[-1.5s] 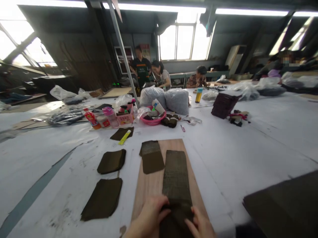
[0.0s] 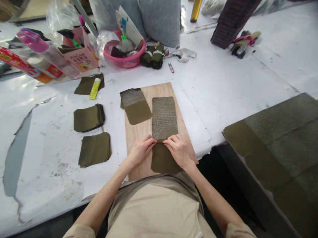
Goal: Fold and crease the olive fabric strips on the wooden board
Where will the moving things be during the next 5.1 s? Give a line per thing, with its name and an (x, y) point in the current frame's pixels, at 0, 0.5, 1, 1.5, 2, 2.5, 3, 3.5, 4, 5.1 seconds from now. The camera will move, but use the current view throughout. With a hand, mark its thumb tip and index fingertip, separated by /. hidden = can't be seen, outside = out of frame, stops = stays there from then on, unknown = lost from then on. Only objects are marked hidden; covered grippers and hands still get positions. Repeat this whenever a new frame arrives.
left hand: (155, 144)/(156, 144) (154, 144)/(157, 144) (151, 146)/(157, 143) (152, 147)/(158, 143) (152, 147)/(157, 143) (152, 147)/(157, 144) (149, 148)/(156, 143) (151, 149)/(156, 145) (155, 151)/(159, 144) (155, 151)/(162, 143)

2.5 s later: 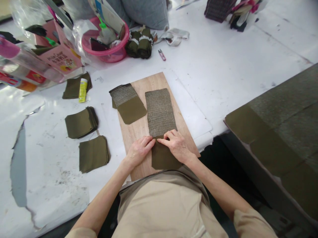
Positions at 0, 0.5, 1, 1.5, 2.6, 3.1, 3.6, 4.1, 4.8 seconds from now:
left hand: (151, 145)/(155, 141) (147, 147)/(154, 141) (149, 147)/(154, 142) (154, 148)/(157, 141) (154, 149)/(160, 140) (156, 149)/(164, 139) (159, 148)/(166, 139) (161, 148)/(169, 139) (163, 147)/(171, 139)
right hand: (163, 143)/(158, 141) (163, 142)/(159, 141) (163, 142)/(159, 141) (163, 142)/(159, 140) (169, 141)/(166, 139) (171, 141)/(167, 140) (175, 140)/(171, 140) (177, 140)/(172, 140) (180, 140)/(176, 139)

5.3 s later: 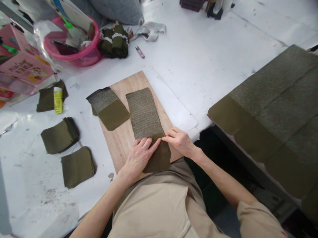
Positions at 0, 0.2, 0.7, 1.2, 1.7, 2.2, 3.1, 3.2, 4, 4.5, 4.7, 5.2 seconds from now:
long olive fabric strip with grey textured section: (148, 125) (147, 125) (147, 125) (147, 126) (147, 128) (145, 130) (140, 133) (140, 133) (140, 133) (140, 133) (140, 133) (143, 132)
olive fabric square: (158, 156) (158, 156) (158, 156) (158, 158) (154, 157) (152, 158) (116, 163) (89, 165) (75, 167) (78, 166) (69, 171) (69, 171)
left hand: (149, 150)/(159, 140) (150, 151)/(159, 139) (150, 149)/(159, 140) (152, 148)/(162, 139) (140, 152)/(145, 143) (136, 151)/(139, 146) (104, 155)/(112, 155) (77, 163)/(86, 160) (62, 172)/(62, 168) (64, 172)/(65, 169) (59, 174)/(55, 173) (138, 148)/(140, 144)
right hand: (166, 139)/(162, 139) (166, 140)/(163, 139) (167, 141)/(163, 140) (170, 141)/(164, 138) (170, 142)/(164, 139) (158, 144)/(158, 141) (162, 144)/(163, 140) (162, 144)/(163, 139) unknown

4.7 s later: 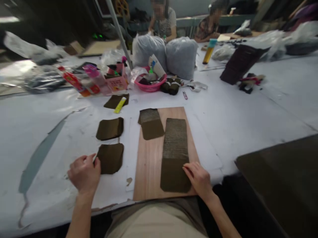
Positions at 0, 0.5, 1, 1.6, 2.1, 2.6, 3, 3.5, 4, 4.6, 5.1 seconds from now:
long olive fabric strip with grey textured section: (175, 153) (178, 153) (178, 154) (178, 157) (177, 160) (176, 157) stops
left hand: (99, 157)/(96, 155) (166, 165)/(168, 163) (167, 173)/(171, 168) (168, 179)/(172, 179) (166, 188)/(168, 187) (166, 176)/(168, 174) (167, 171)/(168, 168) (167, 171)/(166, 166) (167, 170)/(169, 166) (169, 171)/(168, 174) (168, 171)/(167, 170)
right hand: (186, 168)/(185, 169) (179, 167)/(178, 162) (179, 173)/(178, 171) (184, 179)/(182, 175) (182, 177)/(181, 177) (174, 171)/(175, 171) (174, 171)/(174, 172) (175, 172)/(174, 174) (175, 173)/(174, 174) (177, 174)/(180, 172) (177, 173)/(177, 168)

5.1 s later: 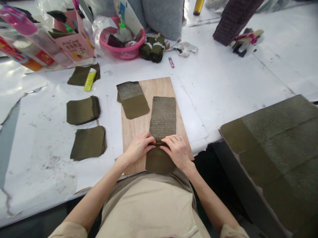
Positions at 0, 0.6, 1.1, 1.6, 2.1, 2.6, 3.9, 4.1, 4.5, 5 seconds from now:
left hand: (155, 145)/(154, 145) (150, 143)/(153, 143) (148, 145)/(154, 142) (147, 145)/(154, 142) (148, 146)/(154, 142) (146, 147)/(152, 142) (152, 150)/(159, 142) (153, 151)/(160, 142) (154, 153)/(162, 142) (154, 152)/(163, 143)
right hand: (162, 146)/(163, 142) (161, 144)/(159, 143) (162, 144)/(157, 142) (162, 145)/(156, 142) (161, 145)/(156, 143) (161, 145)/(156, 143) (165, 145)/(162, 143) (167, 144)/(164, 143) (169, 144)/(166, 142) (170, 144)/(166, 143)

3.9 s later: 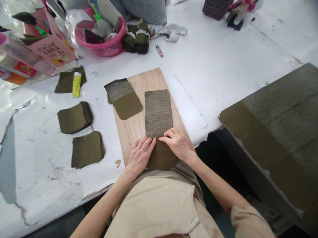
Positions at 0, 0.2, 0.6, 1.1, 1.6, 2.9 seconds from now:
left hand: (150, 148)/(156, 139) (152, 149)/(157, 139) (153, 150)/(160, 139) (153, 150)/(161, 139) (156, 149)/(163, 139) (159, 148)/(167, 138)
right hand: (163, 141)/(160, 140) (165, 140)/(162, 139) (167, 140)/(164, 138) (168, 140)/(164, 139) (170, 139)/(166, 139) (174, 138)/(172, 139)

